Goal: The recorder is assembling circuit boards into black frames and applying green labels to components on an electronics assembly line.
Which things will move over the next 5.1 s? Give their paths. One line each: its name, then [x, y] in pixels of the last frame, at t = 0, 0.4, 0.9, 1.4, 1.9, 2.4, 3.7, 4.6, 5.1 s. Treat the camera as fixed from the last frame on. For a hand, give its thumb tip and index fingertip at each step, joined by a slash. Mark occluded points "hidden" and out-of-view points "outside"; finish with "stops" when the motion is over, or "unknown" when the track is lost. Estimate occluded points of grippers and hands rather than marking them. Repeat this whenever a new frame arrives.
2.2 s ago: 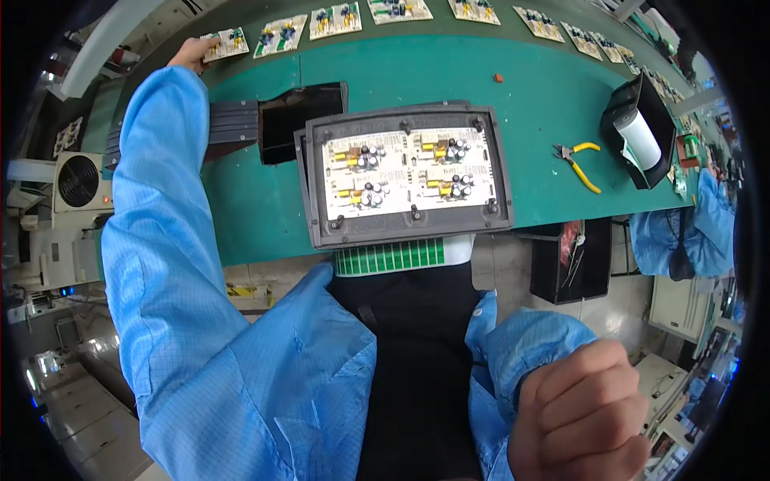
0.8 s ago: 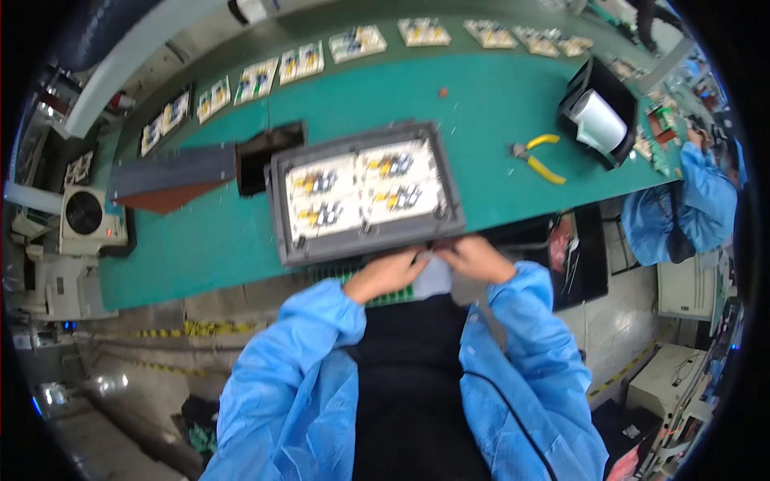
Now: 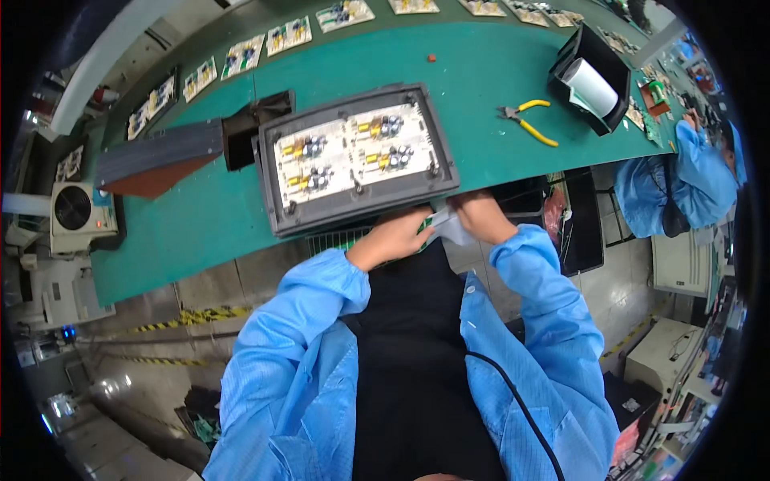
strip of green labels: [361, 240] [334, 265] [288, 281] [287, 275] [288, 283] [301, 280] [359, 257] [375, 261] [375, 261]
small green label: hidden hidden [295, 290] [281, 255] [295, 228] [319, 210] [438, 172] [350, 165] [335, 155]
small green label: hidden hidden hidden hidden hidden [319, 248] [440, 197] [364, 176] [348, 171]
small green label: hidden hidden hidden hidden hidden hidden hidden [381, 237] [361, 219]
small green label: hidden hidden hidden hidden hidden hidden hidden [347, 243] [320, 243]
left hand: [434, 233]/[429, 218] [427, 264]/[416, 252] [332, 294]/[248, 237] [280, 275]/[260, 274] [263, 286]/[246, 290] [268, 270]/[255, 286] [442, 239]/[446, 221] [337, 255]/[334, 254] [310, 254]/[307, 253]
right hand: [458, 205]/[450, 194] [467, 196]/[462, 183] [337, 297]/[318, 251] [319, 273]/[312, 259] [320, 279]/[292, 226] [337, 250]/[316, 205] [458, 218]/[443, 164] [393, 221]/[344, 162] [377, 219]/[335, 154]

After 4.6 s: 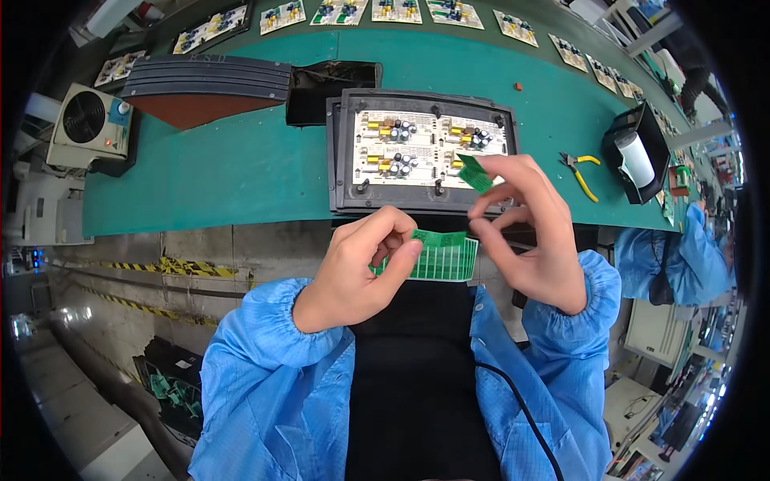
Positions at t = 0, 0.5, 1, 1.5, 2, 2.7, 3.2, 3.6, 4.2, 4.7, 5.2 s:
small green label: [469, 165] [451, 148] [419, 97] [410, 105] [426, 74] [403, 98] [472, 73] [495, 106] [485, 104] [493, 142] [500, 181]
small green label: [478, 180] [457, 168] [423, 148] [417, 148] [418, 144] stops
small green label: [451, 239] [448, 218] [420, 178] stops
small green label: [426, 238] [400, 231] hidden hidden hidden hidden hidden [496, 150] stops
left hand: [412, 248]/[408, 245] [386, 239]/[382, 236] [363, 167]/[359, 168] [337, 92]/[335, 93] unknown
right hand: [486, 231]/[475, 162] [468, 224]/[457, 148] [440, 177]/[413, 115] [427, 172]/[404, 116] [440, 145]/[410, 95] [425, 133]/[403, 89] [471, 112]/[477, 75] [504, 149]/[499, 111] [498, 147]/[493, 108] [513, 147]/[527, 141] [500, 179]/[512, 181]

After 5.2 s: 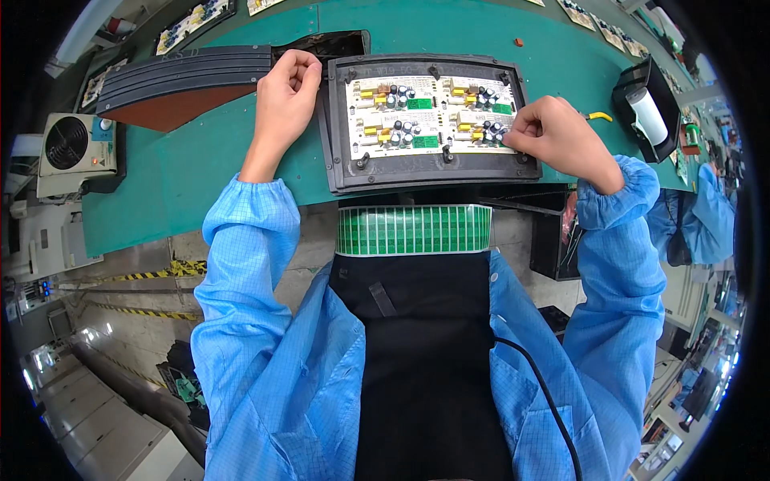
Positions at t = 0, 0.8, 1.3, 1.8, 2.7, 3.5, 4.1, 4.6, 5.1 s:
four-unit circuit board panel: [436, 115] [436, 115] [436, 115] [436, 115] [433, 109] [547, 18] [548, 12] [492, 190] [470, 288]
left hand: [316, 65]/[315, 67] [372, 153]/[357, 140] [361, 153]/[353, 129] [340, 71]/[345, 61] [333, 64]/[344, 56] [312, 45]/[320, 41] [298, 43]/[308, 38] [367, 129]/[456, 135] [368, 222]/[437, 236]
right hand: [511, 138]/[524, 140] [523, 184]/[532, 149] [461, 176]/[453, 144] [502, 67]/[499, 50] [468, 84]/[471, 73] [575, 43]/[581, 27] [580, 60]/[577, 30] [549, 218]/[541, 152] [603, 149]/[599, 112]

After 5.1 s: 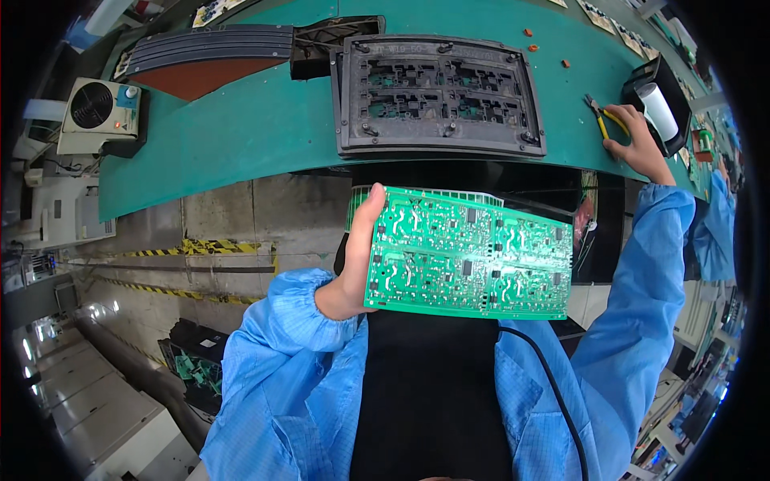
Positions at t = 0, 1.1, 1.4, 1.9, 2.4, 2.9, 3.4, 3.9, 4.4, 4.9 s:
four-unit circuit board panel: [469, 255] [463, 269] [458, 263] [452, 258] [431, 256] [423, 255] [422, 256] [424, 263] stops
yellow-handled cutters: [605, 119] [457, 232] [459, 241] [439, 265] [491, 240] [487, 253] [487, 256] [489, 224] [487, 227] [491, 222]
left hand: [370, 182]/[438, 201] [384, 201]/[459, 218] [380, 200]/[447, 210] [372, 202]/[440, 213] [340, 205]/[393, 214] [327, 212]/[374, 215] [325, 212]/[370, 216] [319, 216]/[379, 216] [315, 218]/[374, 219] [306, 215]/[367, 215]
right hand: [612, 143]/[608, 106] [468, 251]/[487, 224] [466, 256]/[488, 232] [450, 279]/[467, 253] [496, 256]/[520, 235] [489, 270]/[510, 246] [486, 268]/[511, 250] [493, 234]/[515, 217] [490, 239]/[511, 220] [498, 225]/[519, 208]

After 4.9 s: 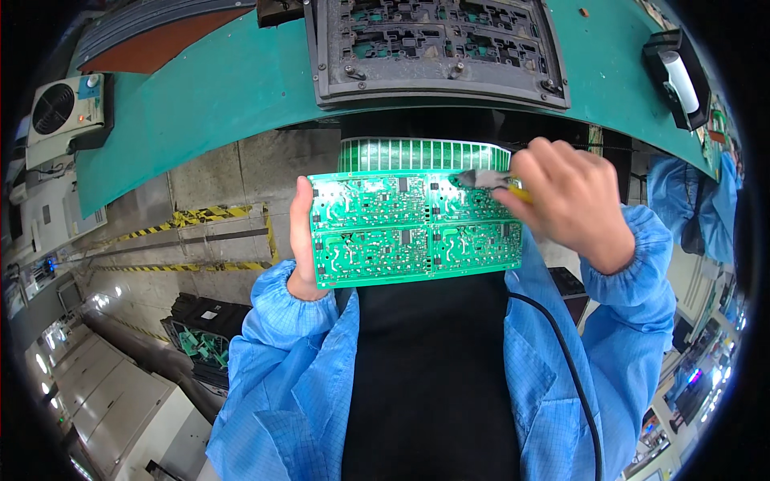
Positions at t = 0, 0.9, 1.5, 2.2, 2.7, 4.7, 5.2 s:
four-unit circuit board panel: [420, 228] [140, 4] outside outside hidden hidden hidden
small white circuit board: hidden hidden hidden hidden hidden [464, 62] [494, 230]
small white circuit board: hidden hidden hidden hidden hidden [584, 111] [565, 300]
yellow-handled cutters: [503, 182] [623, 65] stops
right hand: [510, 186]/[536, 168] outside outside outside outside [560, 38]/[533, 82] [589, 227]/[536, 256]

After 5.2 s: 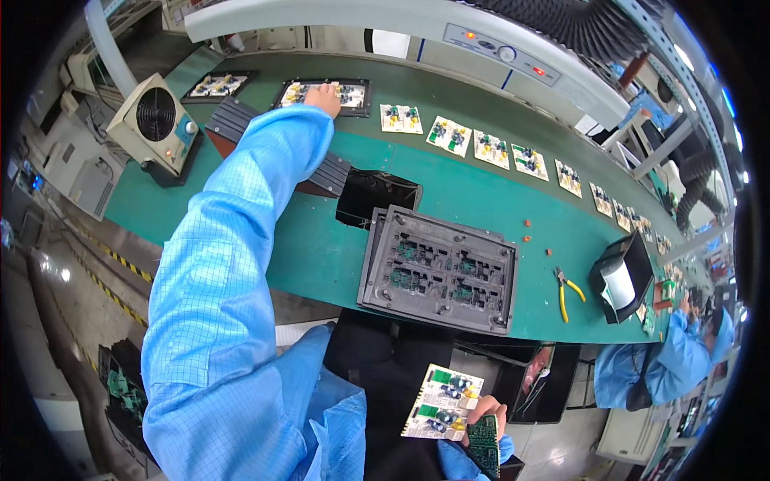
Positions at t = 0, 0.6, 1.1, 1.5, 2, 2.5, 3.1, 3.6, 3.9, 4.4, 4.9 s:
strip of green labels: [301, 332] [301, 332] [301, 332] [301, 332] [301, 332] [301, 332] [301, 332] [301, 332] [301, 332] [301, 332] [233, 300]
small white circuit board: [443, 404] [462, 387] [501, 371] [474, 347] [361, 94] [362, 115] [362, 115] [362, 115] [362, 115] hidden hidden
small white circuit board: [484, 444] [502, 440] [532, 430] [520, 418] [528, 412] [523, 375] [386, 125] [321, 100] [289, 124] hidden hidden
black frame holding circuit panel: [322, 96] [382, 102] [455, 271] [452, 266] [452, 266] [452, 266] [452, 266] [452, 266] [452, 266] [452, 266] hidden
left hand: [331, 107]/[327, 103] [370, 106]/[378, 96] [458, 321]/[458, 307] [473, 308]/[474, 320] [350, 97]/[355, 96] [405, 143]/[415, 144] [366, 115]/[373, 124] [312, 97]/[309, 99] [347, 264]/[349, 254] [305, 351]/[305, 349] [331, 336]/[339, 334]
right hand: [510, 405]/[469, 422] [522, 400]/[483, 415] [558, 388]/[521, 403] [540, 372]/[495, 373] [556, 384]/[535, 370] [544, 374]/[538, 353] [529, 343]/[548, 318] [547, 391]/[557, 376] [437, 352]/[434, 340] [253, 269]/[234, 241] [264, 280]/[251, 236]

